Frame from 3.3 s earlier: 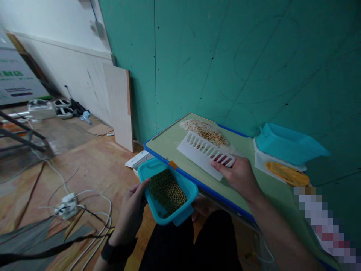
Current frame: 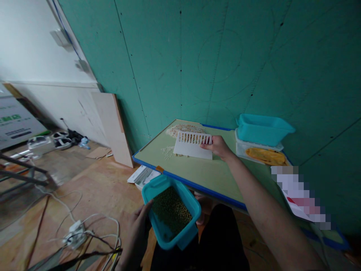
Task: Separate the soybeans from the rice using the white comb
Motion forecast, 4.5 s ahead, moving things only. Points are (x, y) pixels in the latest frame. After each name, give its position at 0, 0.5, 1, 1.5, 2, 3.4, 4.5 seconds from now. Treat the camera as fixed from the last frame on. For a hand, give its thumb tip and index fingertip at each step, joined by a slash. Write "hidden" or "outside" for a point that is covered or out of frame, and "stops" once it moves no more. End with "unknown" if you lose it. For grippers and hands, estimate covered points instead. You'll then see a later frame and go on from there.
white slotted plastic comb: (193, 145) (193, 147) (193, 148) (192, 148) (190, 149) (204, 177) (204, 145)
turquoise container of green beans and soybeans: (171, 212) (171, 212) (171, 211) (170, 210) (170, 211) (172, 202) (171, 210)
left hand: (157, 202)/(155, 211) (157, 202)/(156, 208) (155, 201)/(156, 211) (155, 201)/(155, 212) (155, 201)/(155, 207) (157, 192)/(158, 205) (156, 201)/(157, 205)
right hand: (199, 146)/(200, 143) (199, 149)/(199, 145) (199, 149)/(199, 145) (199, 149)/(200, 147) (197, 149)/(200, 148) (215, 182)/(212, 184) (210, 147)/(212, 147)

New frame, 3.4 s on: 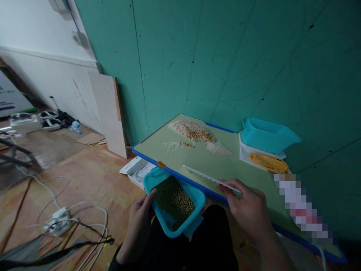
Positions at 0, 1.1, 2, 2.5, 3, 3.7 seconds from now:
white slotted plastic comb: (210, 179) (209, 145) (205, 146) (201, 148) (198, 150) (201, 152)
turquoise container of green beans and soybeans: (174, 202) (171, 209) (171, 209) (170, 209) (170, 206) (170, 202)
left hand: (159, 190)/(158, 204) (155, 198)/(156, 203) stops
right hand: (223, 186)/(219, 187) (216, 147)/(218, 147) (212, 150)/(213, 148) (209, 151)/(210, 149) (205, 154)/(207, 153) (209, 158)/(210, 160)

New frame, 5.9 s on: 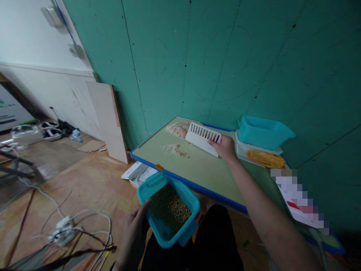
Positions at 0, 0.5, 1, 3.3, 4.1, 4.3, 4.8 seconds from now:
white slotted plastic comb: (203, 139) (197, 141) (194, 143) (206, 144) (211, 145) (210, 146) (206, 151)
right hand: (209, 141)/(211, 141) (202, 144)/(205, 143) (200, 146)/(201, 144) (214, 146)/(215, 143) (219, 147)/(220, 143) (218, 148)/(218, 144) (214, 153)/(212, 147)

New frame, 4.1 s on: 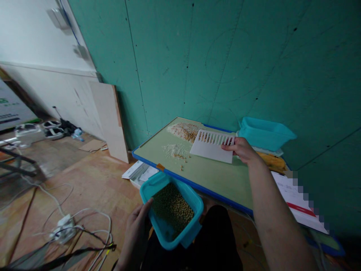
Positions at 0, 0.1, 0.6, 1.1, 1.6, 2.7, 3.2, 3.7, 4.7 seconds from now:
white slotted plastic comb: (213, 146) (212, 147) (207, 151) (204, 153) (223, 174) (209, 155) (203, 156) (203, 155) (194, 158)
turquoise container of green beans and soybeans: (172, 210) (172, 210) (174, 209) (176, 210) (179, 212) (169, 203) stops
right hand: (220, 148)/(221, 144) (219, 149)/(219, 145) (215, 153)/(213, 148) (212, 156)/(211, 151) (229, 175)/(229, 170) (213, 158)/(215, 156) (208, 157)/(211, 156) (208, 157)/(210, 154) (199, 160)/(201, 157)

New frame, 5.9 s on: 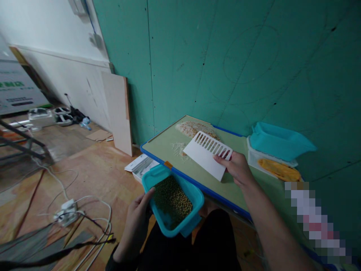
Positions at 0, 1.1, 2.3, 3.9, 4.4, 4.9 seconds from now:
white slotted plastic comb: (208, 154) (195, 153) (185, 154) (155, 153) (189, 147) (207, 150)
turquoise container of green beans and soybeans: (173, 201) (164, 195) (160, 191) (172, 210) stops
left hand: (156, 189)/(154, 204) (148, 187)/(148, 196) (143, 184)/(145, 194) (156, 200)/(155, 195) unknown
right hand: (213, 155)/(215, 154) (199, 154)/(202, 153) (191, 155)/(193, 154) (151, 165)/(153, 155) (181, 156)/(180, 157) (216, 164)/(212, 163)

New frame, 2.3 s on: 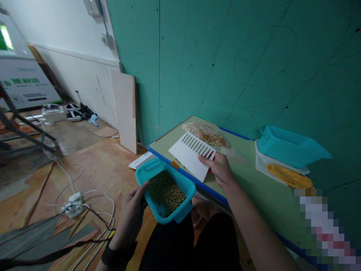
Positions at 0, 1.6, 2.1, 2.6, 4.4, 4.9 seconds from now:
white slotted plastic comb: (192, 155) (162, 152) (195, 147) (214, 151) (220, 154) (218, 145)
turquoise container of green beans and soybeans: (166, 190) (177, 210) (177, 209) (177, 208) (183, 218) (182, 217)
left hand: (149, 182)/(151, 192) (162, 199)/(160, 193) unknown
right hand: (198, 156)/(200, 155) (158, 164)/(159, 154) (188, 156)/(186, 157) (223, 167)/(219, 165) (224, 158)/(223, 164) (220, 148)/(219, 151)

